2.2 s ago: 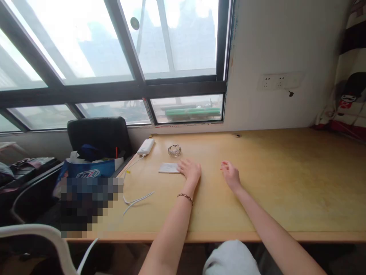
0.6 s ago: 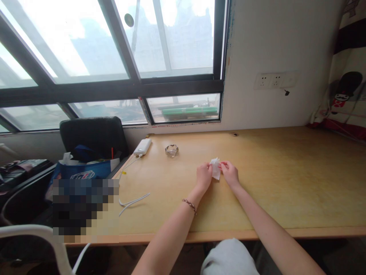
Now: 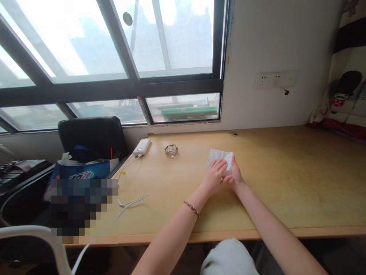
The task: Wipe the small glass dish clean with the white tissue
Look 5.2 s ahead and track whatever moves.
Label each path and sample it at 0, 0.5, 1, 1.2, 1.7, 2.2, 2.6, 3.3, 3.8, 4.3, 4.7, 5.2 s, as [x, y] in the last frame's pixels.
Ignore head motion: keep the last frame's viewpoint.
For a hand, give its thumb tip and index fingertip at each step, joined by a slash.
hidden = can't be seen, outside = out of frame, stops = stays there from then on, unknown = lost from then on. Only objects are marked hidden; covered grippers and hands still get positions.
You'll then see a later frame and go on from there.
white tissue: [221, 159] [230, 158] [229, 159] [223, 159] [219, 162] [221, 162] [221, 162] [219, 173] [219, 167] [220, 176] [216, 173] [219, 165]
small glass dish: [171, 150] [171, 150] [171, 150] [171, 150] [178, 150] [218, 161] [218, 163] [212, 162] [217, 169] [216, 165] [215, 169] [213, 164]
left hand: [231, 178]/[230, 166] [236, 186]/[237, 172] [183, 153]/[181, 147] [176, 154]/[173, 148] [182, 155]/[181, 152] [221, 175]/[224, 170] [220, 168]/[217, 166] [216, 168]/[208, 165] [218, 171]/[214, 171] [220, 173]/[212, 168] [213, 166]/[213, 168] [217, 170]/[210, 166]
right hand: [231, 157]/[219, 160] [235, 159]/[230, 160] [230, 167]/[231, 156] [225, 165]/[227, 158] [224, 164]/[221, 158] [226, 158]/[222, 156] [224, 159]/[221, 155] [219, 164]/[217, 162] [220, 164]/[219, 160] [218, 166]/[216, 170] [219, 166]/[219, 173] [222, 160]/[218, 166]

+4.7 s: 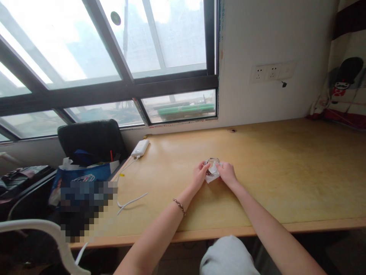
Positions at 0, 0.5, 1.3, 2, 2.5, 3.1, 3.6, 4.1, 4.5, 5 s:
white tissue: [213, 171] [216, 163] [215, 167] [213, 170] [216, 172] [214, 173] [214, 175] [216, 171] stops
left hand: [210, 164]/[210, 167] [213, 168]/[207, 164] [213, 168]/[210, 164] [213, 166]/[217, 163] [205, 161]/[214, 168] [205, 161]/[212, 168] [204, 161]/[209, 172] [217, 170]/[217, 162] [204, 161]/[213, 162] [212, 164]/[216, 163]

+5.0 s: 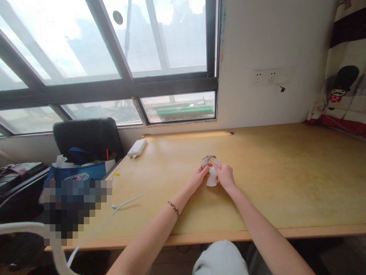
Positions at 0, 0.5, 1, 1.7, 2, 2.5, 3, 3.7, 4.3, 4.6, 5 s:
white tissue: [213, 175] [213, 178] [210, 175] [213, 169] [213, 172] [213, 179] [213, 178] [214, 178] [215, 165] stops
small glass dish: [209, 164] [207, 170] [207, 163] [208, 168] [208, 168] [209, 170] [207, 167] [208, 173] [211, 169] stops
left hand: [209, 166]/[213, 165] [198, 162]/[207, 174] [209, 168]/[209, 162] [202, 163]/[210, 166] [202, 163]/[211, 168] [203, 163]/[209, 168] [208, 167]/[211, 165] [207, 168]/[212, 173] [209, 169]/[210, 169] [212, 174]/[210, 171] [212, 174]/[211, 167]
right hand: [215, 164]/[214, 171] [212, 167]/[213, 173] [214, 167]/[214, 178] [214, 165]/[214, 164] [211, 165]/[211, 164] [215, 169]/[213, 173] unknown

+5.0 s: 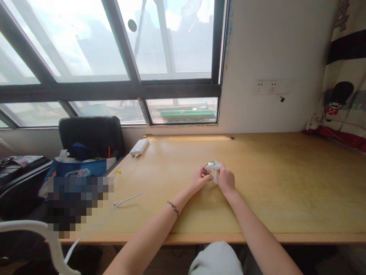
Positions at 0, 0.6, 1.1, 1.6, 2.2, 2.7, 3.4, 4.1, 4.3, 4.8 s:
white tissue: [215, 169] [214, 173] [216, 163] [216, 172] [215, 170] [214, 170] [217, 172] [212, 177] [212, 179] [207, 177]
small glass dish: [210, 170] [212, 167] [211, 171] [210, 168] [209, 167] [209, 167] [210, 168] [208, 168] [210, 168] [215, 165]
left hand: [212, 176]/[211, 170] [212, 177]/[210, 167] [211, 174]/[208, 172] [210, 171]/[209, 169] [208, 171]/[205, 170] [206, 168]/[206, 169] [205, 172]/[207, 170] [204, 169]/[204, 169] [206, 169]/[207, 169] [209, 173]/[209, 169]
right hand: [219, 169]/[219, 169] [216, 167]/[214, 172] [219, 167]/[220, 167] [216, 170]/[215, 173] [213, 170]/[212, 170] [212, 165]/[217, 161] [219, 164]/[218, 167] [220, 160]/[215, 162] [216, 161]/[211, 165] [222, 160]/[219, 163]

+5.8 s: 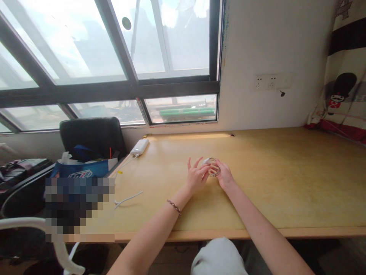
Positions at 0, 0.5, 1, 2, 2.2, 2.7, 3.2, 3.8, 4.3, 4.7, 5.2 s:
white tissue: [206, 163] [211, 166] [207, 168] [205, 167] [206, 167] [209, 172] [208, 170] [207, 166] [202, 168] [202, 167] [204, 175]
left hand: [208, 172]/[214, 170] [211, 177]/[218, 174] [214, 176]/[214, 174] [212, 174]/[212, 170] [213, 176]/[216, 168] [212, 174]/[214, 178] [214, 177]/[220, 174] [214, 175]/[214, 168] [212, 174]/[210, 175] [212, 175]/[210, 177] [207, 167]/[207, 171]

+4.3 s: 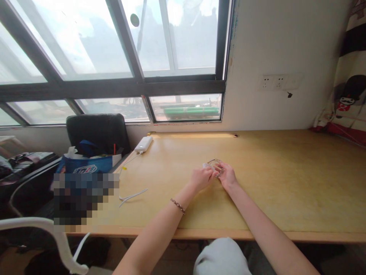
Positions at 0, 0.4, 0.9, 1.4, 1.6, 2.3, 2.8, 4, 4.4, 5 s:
white tissue: [206, 167] [207, 166] [209, 174] [206, 169] [204, 169] [205, 166] [215, 164] [210, 168] [210, 169] [219, 167]
small glass dish: [215, 168] [215, 168] [221, 164] [213, 163] [214, 163] [224, 168] [220, 171] [218, 172] [222, 167] [232, 164]
left hand: [216, 174]/[215, 175] [217, 174]/[214, 176] [212, 167]/[211, 171] [211, 171]/[207, 168] [210, 171]/[207, 169] [208, 165]/[211, 164] [214, 171]/[219, 163] [211, 166]/[215, 162] [211, 166]/[216, 163] [220, 178]/[226, 168]
right hand: [220, 163]/[221, 163] [220, 163]/[221, 163] [228, 159]/[225, 159] [220, 162]/[221, 162] [223, 160]/[222, 163] [231, 163]/[231, 166] [225, 164]/[224, 167] [223, 163]/[225, 168] [228, 164]/[228, 165] [235, 165]/[235, 163]

